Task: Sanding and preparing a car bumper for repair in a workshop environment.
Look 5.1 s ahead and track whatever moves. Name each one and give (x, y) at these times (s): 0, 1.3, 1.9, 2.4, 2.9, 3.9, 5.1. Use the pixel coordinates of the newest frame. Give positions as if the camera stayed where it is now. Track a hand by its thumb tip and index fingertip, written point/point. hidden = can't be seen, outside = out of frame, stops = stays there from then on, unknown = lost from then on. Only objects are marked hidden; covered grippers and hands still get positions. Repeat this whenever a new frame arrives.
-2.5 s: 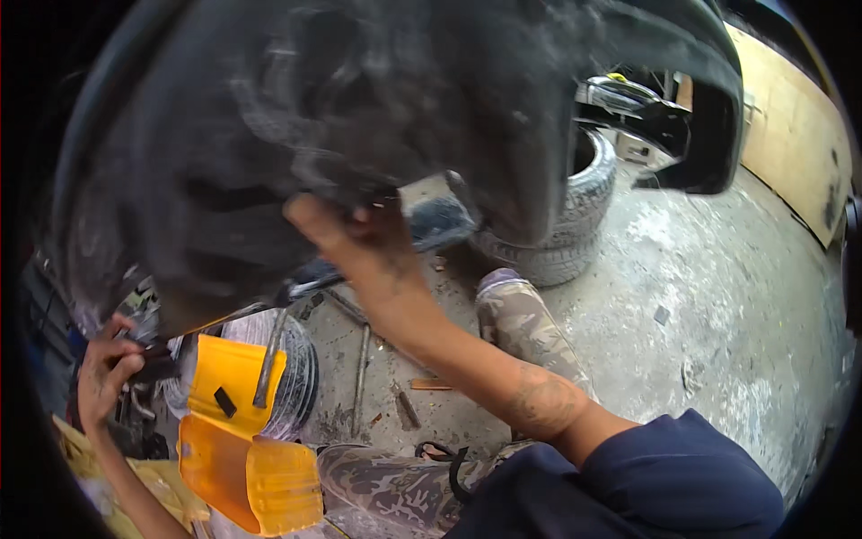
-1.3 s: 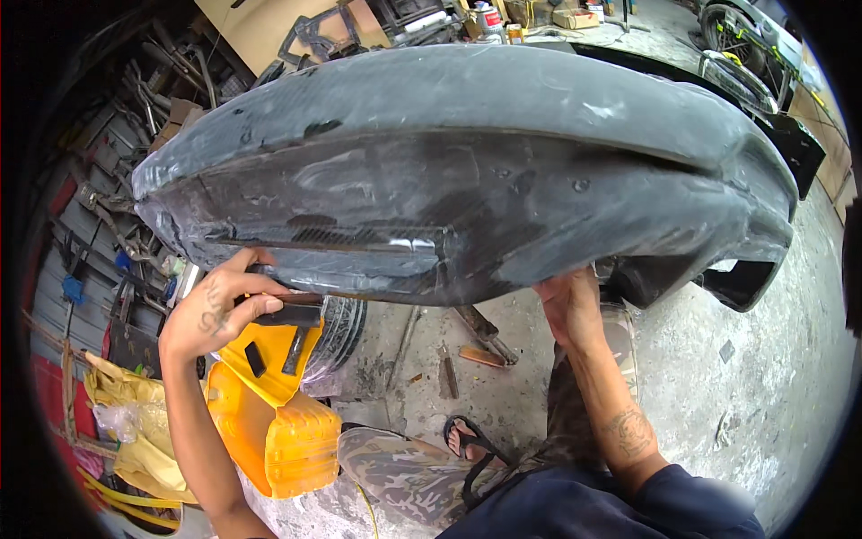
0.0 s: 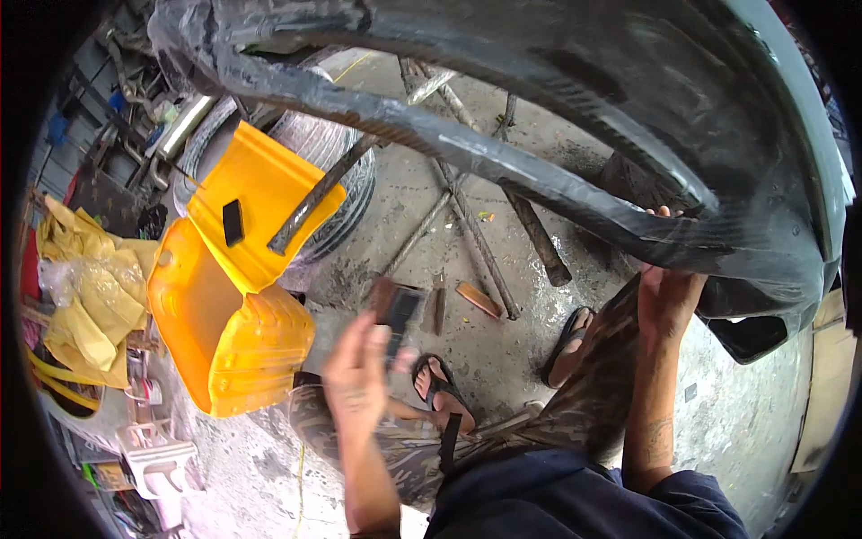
dark gray car bumper: (646, 81) (675, 103) stops
brown sanding block: (388, 317) (431, 304) (447, 293) (456, 298) (463, 289) (467, 289) (476, 288)
black sandpaper piece: (401, 317) (439, 297) (462, 287) (469, 294) (474, 292) (478, 291) (484, 277)
left hand: (377, 326)/(372, 314) (428, 315)/(425, 299) (446, 306)/(443, 293) (451, 311)/(450, 285) (459, 316)/(453, 288) (461, 318)/(458, 291) (476, 316)/(464, 284)
right hand: (707, 255)/(683, 218) (454, 306)/(447, 296) (481, 282)/(476, 278) (499, 267)/(486, 275) (494, 271)/(481, 275) (495, 274)/(481, 282) (486, 277)/(492, 279)

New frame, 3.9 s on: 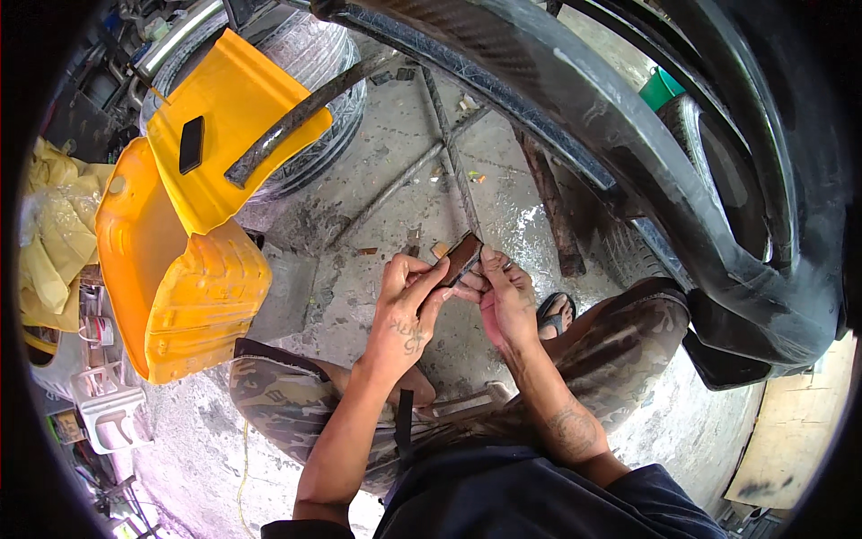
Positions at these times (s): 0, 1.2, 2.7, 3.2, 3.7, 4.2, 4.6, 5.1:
dark gray car bumper: (741, 121) (741, 121) (747, 98) (653, 152) (659, 105) (676, 71) (667, 72) (640, 142)
brown sanding block: (458, 259) (469, 260) (608, 211) (559, 266) (586, 255) (581, 244) (609, 224) (572, 266)
black sandpaper piece: (470, 263) (480, 248) hidden hidden hidden hidden hidden hidden
left hand: (445, 291)/(448, 261) (464, 292)/(457, 253) (607, 231)/(599, 207) (577, 233)/(577, 202) (591, 244)/(593, 224) (580, 274)/(578, 237) (603, 237)/(606, 211) (583, 240)/(579, 198)
right hand: (493, 248)/(474, 253) (483, 249)/(488, 252) (626, 224)/(628, 202) (582, 238)/(578, 233) (608, 233)/(599, 227) (613, 211)/(612, 200) (622, 218)/(617, 201) (572, 231)/(576, 217)

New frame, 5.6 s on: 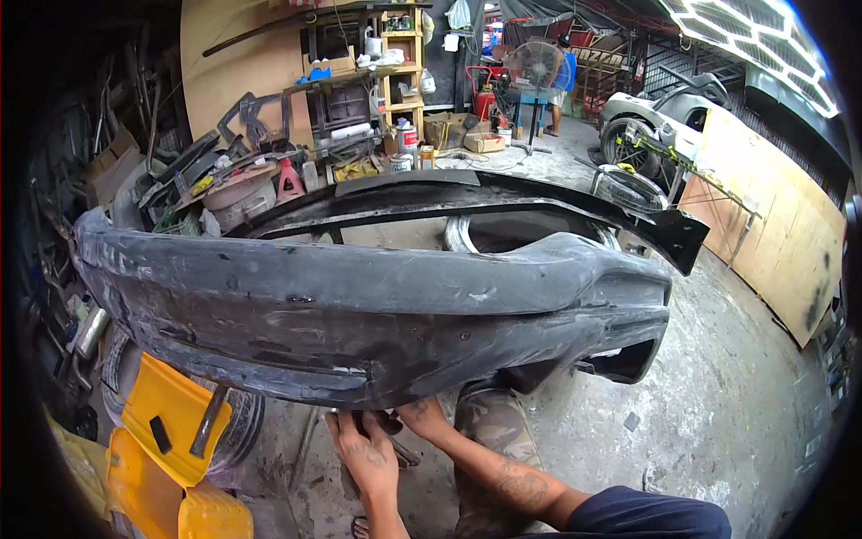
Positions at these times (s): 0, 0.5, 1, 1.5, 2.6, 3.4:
dark gray car bumper: (377, 310) (337, 276) (384, 340) (386, 349) hidden hidden
brown sanding block: (374, 422) (374, 388) (395, 422) hidden hidden hidden
left hand: (368, 409)/(356, 392) (378, 388)/(363, 374) (372, 393)/(360, 379) (373, 408)/(364, 388) (374, 406)/(361, 393) (372, 426)/(349, 402)
right hand: (388, 394)/(387, 383) (398, 369)/(389, 359) (395, 388)/(395, 371) (397, 392)/(396, 371) unknown

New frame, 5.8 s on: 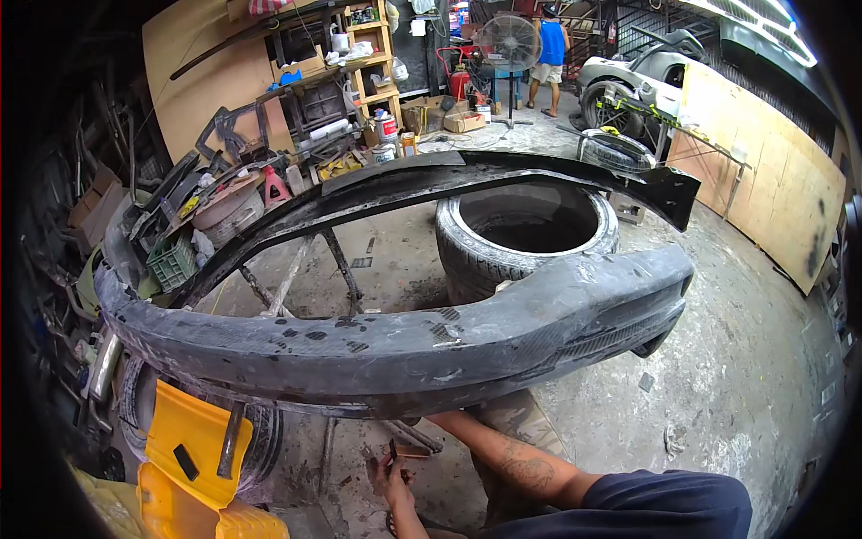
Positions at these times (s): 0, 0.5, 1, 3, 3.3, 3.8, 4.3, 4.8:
dark gray car bumper: hidden hidden hidden (386, 303) (371, 352) (371, 348) (381, 349) (368, 347)
brown sanding block: (393, 453) (388, 454) (394, 451) (158, 509) (159, 505) (160, 500) (161, 496) (384, 463)
left hand: (397, 454)/(389, 451) (390, 457)/(387, 453) (395, 456)/(393, 452) (171, 514)/(157, 503) (213, 537)/(210, 533) outside (145, 497)/(150, 490) (379, 476)/(373, 469)

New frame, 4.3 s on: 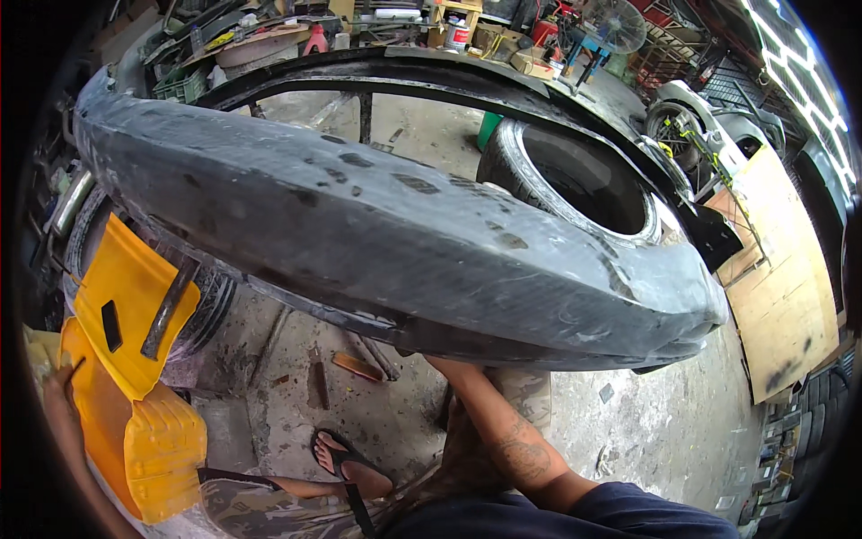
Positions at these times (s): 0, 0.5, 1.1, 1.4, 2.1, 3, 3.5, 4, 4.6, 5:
dark gray car bumper: (404, 249) (381, 240) (339, 226) stops
brown sanding block: (73, 369) (333, 385) (351, 385) (355, 412) (359, 409) (357, 406) (355, 406) (334, 434) (315, 412) (335, 418)
black sandpaper piece: hidden (335, 380) (358, 378) (361, 405) (359, 401) (360, 396) (364, 399) (356, 394) (361, 423) (348, 420)
left hand: (57, 371)/(64, 360) (323, 400)/(318, 389) (346, 402)/(345, 386) (351, 426)/(344, 414) (345, 413)/(349, 403) (364, 419)/(346, 398) (351, 417)/(342, 406) (321, 417)/(306, 408) (325, 414)/(307, 399) (342, 417)/(327, 400)
right hand: (417, 317)/(423, 307) (410, 325)/(413, 314) (400, 424)/(396, 403) (367, 407)/(361, 406) (364, 390)/(366, 388) (373, 381)/(362, 385) (378, 374)/(367, 380) (382, 372)/(376, 372) (360, 420)/(359, 412) (356, 418)/(357, 409)

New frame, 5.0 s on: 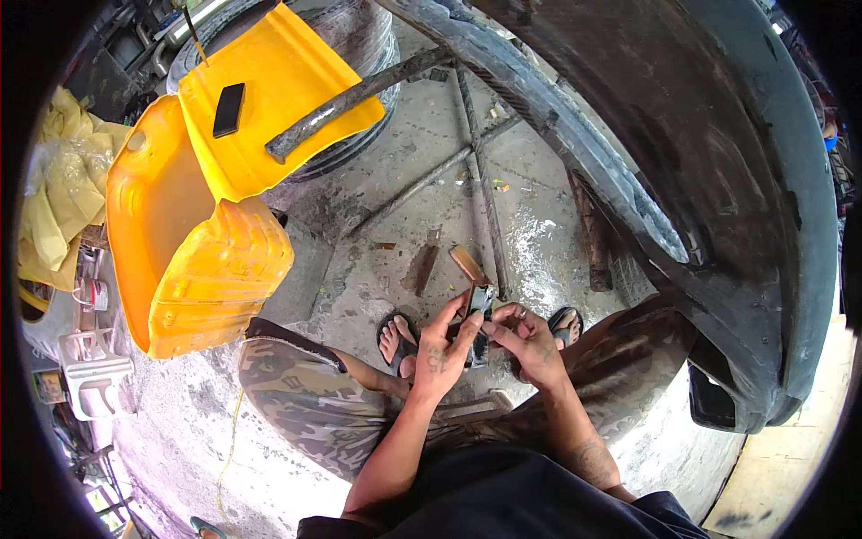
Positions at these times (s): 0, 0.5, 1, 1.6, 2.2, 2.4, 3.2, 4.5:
brown sanding block: (470, 313) (480, 316) (474, 341) (473, 345) (500, 326) (505, 324) (503, 319) (510, 321)
black sandpaper piece: (481, 321) (489, 311) (482, 330) (481, 335) (503, 323) (510, 318) (505, 313) (513, 311)
left hand: (479, 315)/(470, 291) (484, 319)/(486, 320) (469, 312)/(475, 329) (473, 314)/(491, 325) (498, 337)/(498, 315) (505, 333)/(498, 302) (495, 327)/(481, 308) (498, 333)/(492, 322)
right hand: (491, 324)/(494, 314) (498, 311)/(496, 311) (496, 311)/(496, 314) (497, 315)/(496, 319) (512, 314)/(504, 306) (534, 307)/(520, 293) (527, 309)/(528, 283) (525, 313)/(522, 288)

